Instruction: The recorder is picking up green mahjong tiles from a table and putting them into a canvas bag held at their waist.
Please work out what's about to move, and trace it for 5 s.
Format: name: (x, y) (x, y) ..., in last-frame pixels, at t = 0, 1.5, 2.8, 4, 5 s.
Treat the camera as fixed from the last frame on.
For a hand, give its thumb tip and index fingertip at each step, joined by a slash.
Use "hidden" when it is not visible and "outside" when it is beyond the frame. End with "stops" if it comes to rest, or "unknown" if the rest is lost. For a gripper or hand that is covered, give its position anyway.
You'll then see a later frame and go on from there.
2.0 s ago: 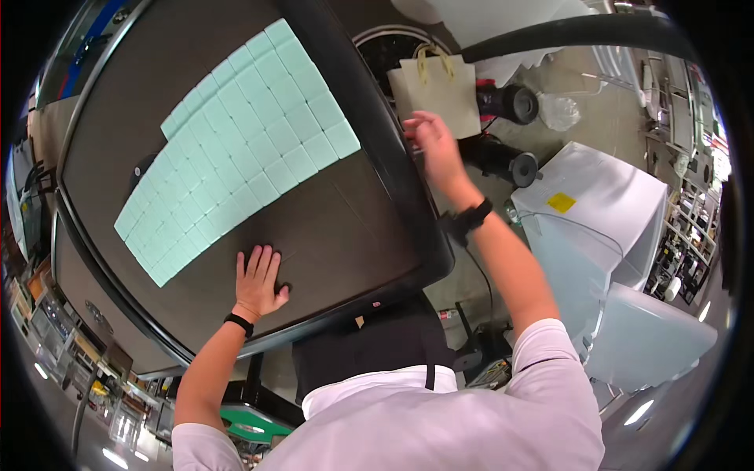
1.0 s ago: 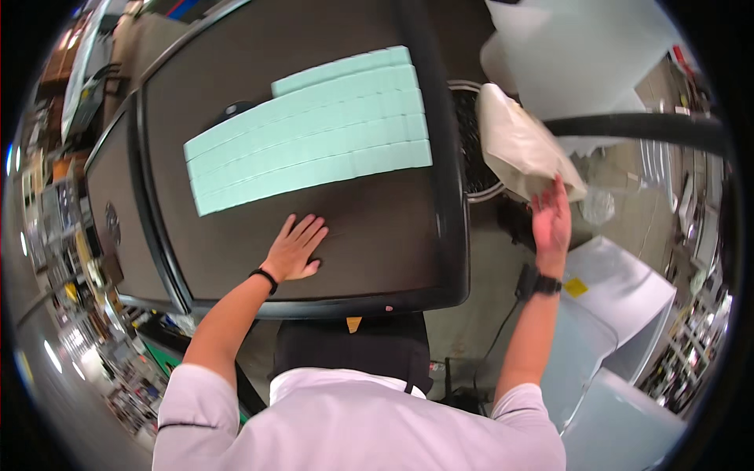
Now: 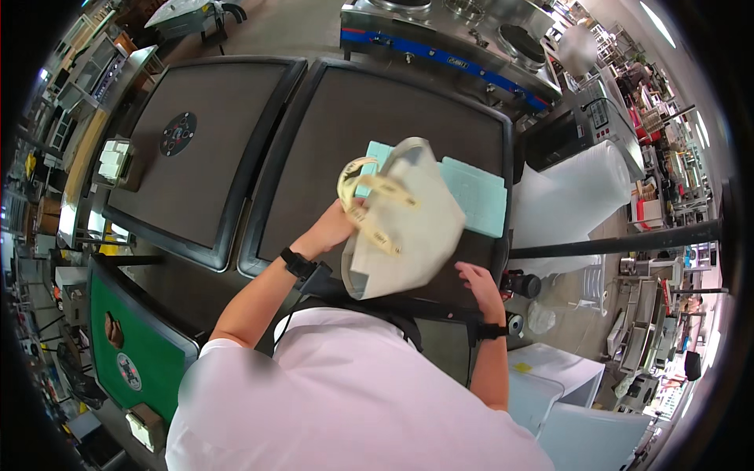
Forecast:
cream canvas bag with yellow handles: (401, 221) (366, 252) (341, 254) (359, 255) (348, 248)
left hand: (369, 210)/(377, 208) (383, 264)/(384, 258) (381, 277)/(387, 258) (328, 254)/(325, 237) (349, 266)/(364, 242)
right hand: (464, 264)/(456, 262) (401, 249)/(402, 249) (412, 271)/(413, 277) (411, 277)/(417, 261) (385, 284)/(401, 262)

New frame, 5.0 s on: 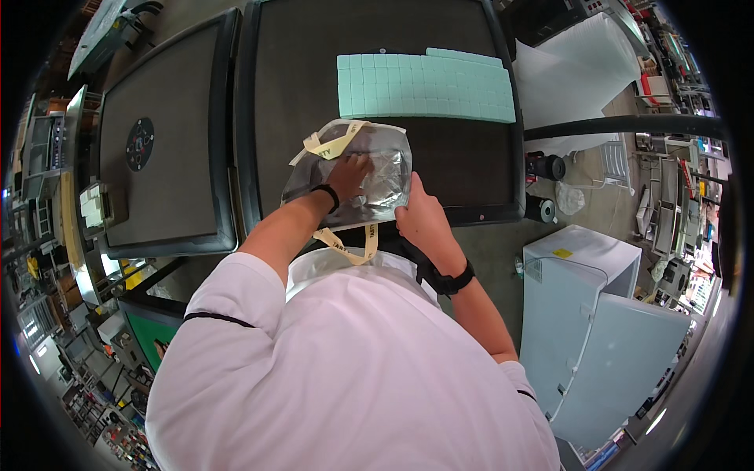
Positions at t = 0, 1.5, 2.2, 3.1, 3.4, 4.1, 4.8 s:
cream canvas bag with yellow handles: (353, 177) (357, 180) (387, 188) stops
small bunch of green mahjong tiles: hidden hidden hidden (352, 111) (355, 112) (357, 115) (328, 113)
left hand: (362, 194)/(368, 164) (350, 205)/(350, 188) (293, 146)/(284, 134) (337, 127)/(335, 112) (346, 127)/(348, 108) (351, 129)/(353, 109) (328, 128)/(320, 110)
right hand: (404, 208)/(415, 178) (404, 183)/(415, 194) (447, 211)/(456, 222) (400, 117)/(399, 108) (387, 119)/(385, 107) (383, 126)/(380, 109) (400, 117)/(403, 98)

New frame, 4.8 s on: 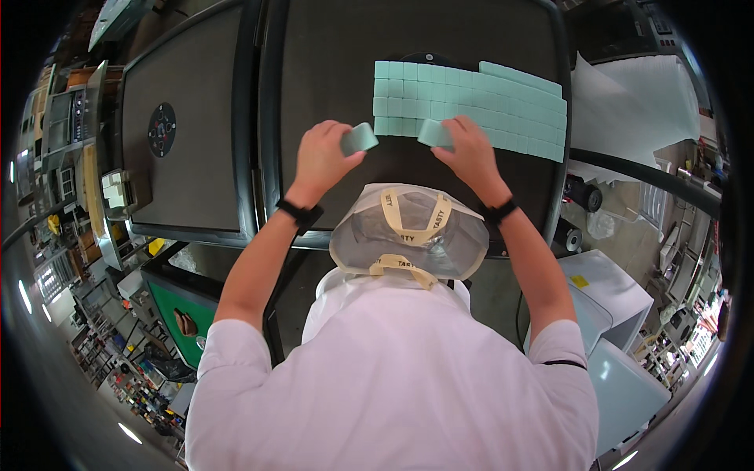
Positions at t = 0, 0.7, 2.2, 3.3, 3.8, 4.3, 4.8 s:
small bunch of green mahjong tiles: hidden hidden (446, 134) (379, 260) hidden hidden hidden
small bunch of green mahjong tiles: hidden hidden (464, 137) (484, 224) hidden hidden hidden
left hand: (357, 154)/(350, 133) (405, 237)/(410, 228) (436, 145)/(438, 130) (372, 269)/(368, 244) (381, 238)/(382, 228) (366, 241)/(382, 235) (347, 153)/(350, 149)
right hand: (439, 150)/(445, 129) (433, 241)/(430, 232) (467, 148)/(469, 131) (489, 244)/(499, 224) (468, 231)/(471, 223) (465, 224)/(473, 213) (426, 256)/(419, 244)

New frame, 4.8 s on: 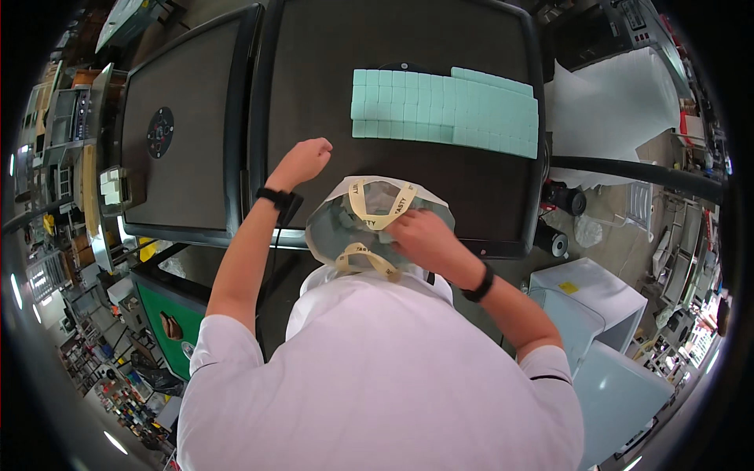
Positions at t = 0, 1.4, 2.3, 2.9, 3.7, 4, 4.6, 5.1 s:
small bunch of green mahjong tiles: hidden (428, 136) (420, 153) (421, 165) hidden hidden hidden hidden
small bunch of green mahjong tiles: hidden (449, 137) (435, 147) (433, 168) hidden hidden hidden hidden
left hand: (324, 153)/(327, 150) (416, 145)/(422, 133) (408, 153)/(417, 148) (412, 171)/(417, 160) (363, 245)/(351, 234) (375, 224)/(370, 218) (343, 213)/(354, 214) (309, 131)/(321, 135)
right hand: (396, 242)/(388, 229) (454, 145)/(459, 128) (442, 163)/(443, 141) (435, 181)/(440, 163) (406, 242)/(404, 226) (407, 222)/(405, 214) (511, 145)/(546, 147) (493, 147)/(522, 154)

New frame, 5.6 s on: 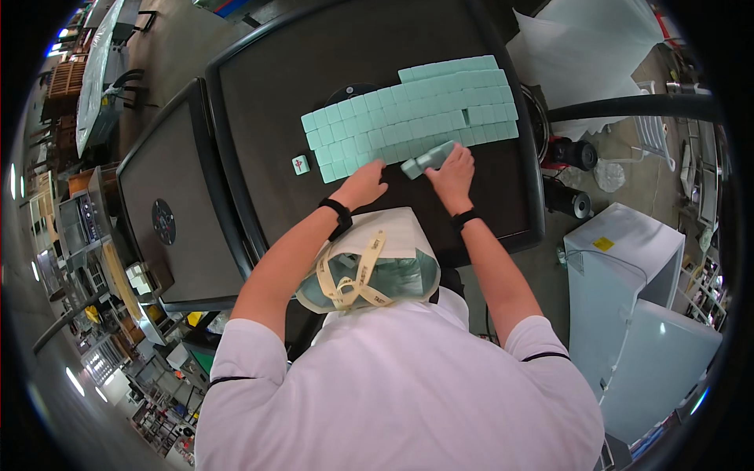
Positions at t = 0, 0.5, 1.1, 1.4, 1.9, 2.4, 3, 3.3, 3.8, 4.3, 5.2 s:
small bunch of green mahjong tiles: (438, 154) (395, 181) (407, 177) (433, 249) hidden hidden hidden hidden hidden hidden hidden
small bunch of green mahjong tiles: (412, 167) (381, 184) (370, 181) (308, 277) hidden hidden hidden hidden hidden hidden hidden
green mahjong tile with red character: (300, 165) (300, 165) (300, 165) (300, 165) (300, 165) (300, 165) (313, 164) (314, 160) (321, 158) hidden hidden
small bunch of green mahjong tiles: hidden hidden hidden hidden hidden hidden hidden (329, 154) (329, 154) (325, 157) (295, 293)
small bunch of green mahjong tiles: hidden hidden hidden hidden hidden hidden hidden (353, 145) (353, 145) (349, 149) (364, 265)
left hand: (383, 185)/(382, 172) (371, 198)/(369, 179) (368, 194)/(362, 177) (306, 285)/(323, 264) (371, 238)/(370, 227) (295, 262)/(309, 264) (314, 170)/(309, 151) (319, 167)/(308, 153) (328, 167)/(319, 149) (332, 172)/(326, 153) (308, 298)/(313, 274)
right hand: (429, 168)/(456, 144) (404, 196)/(403, 167) (410, 189)/(416, 171) (440, 265)/(432, 241) (395, 239)/(389, 229) (395, 274)/(397, 272) (411, 193)/(410, 194) (411, 176)/(411, 176) (387, 155)/(384, 142) (375, 155)/(366, 138) (414, 268)/(402, 244)

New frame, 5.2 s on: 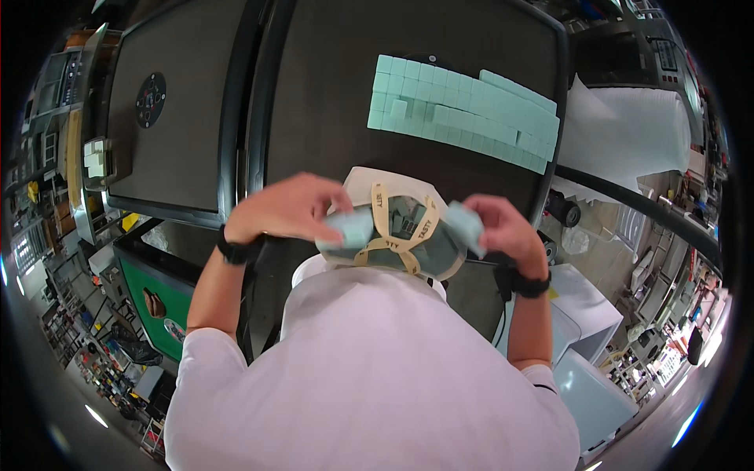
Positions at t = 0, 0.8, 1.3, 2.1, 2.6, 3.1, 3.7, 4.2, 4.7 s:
small bunch of green mahjong tiles: (399, 110) (399, 110) (393, 111) (408, 120) (379, 122) hidden hidden hidden hidden
small bunch of green mahjong tiles: (451, 118) (451, 118) (451, 118) (430, 120) (464, 155) hidden hidden hidden hidden
short row of green mahjong tiles: hidden hidden hidden (498, 132) (498, 132) (498, 132) (498, 132) (476, 131) (443, 125)
left hand: (339, 239)/(344, 215) (360, 240)/(363, 251) (388, 118)/(383, 110) (398, 132)/(405, 106) (374, 130)/(374, 124) (374, 218)/(369, 208) (348, 165)/(353, 181) (420, 129)/(426, 111) (422, 136)/(429, 112)
right hand: (478, 244)/(455, 219) (422, 263)/(418, 262) (463, 133)/(463, 119) (426, 139)/(430, 118) (458, 169)/(461, 147) (408, 226)/(414, 214) (485, 162)/(481, 163) (488, 138)/(499, 128) (453, 145)/(462, 123)

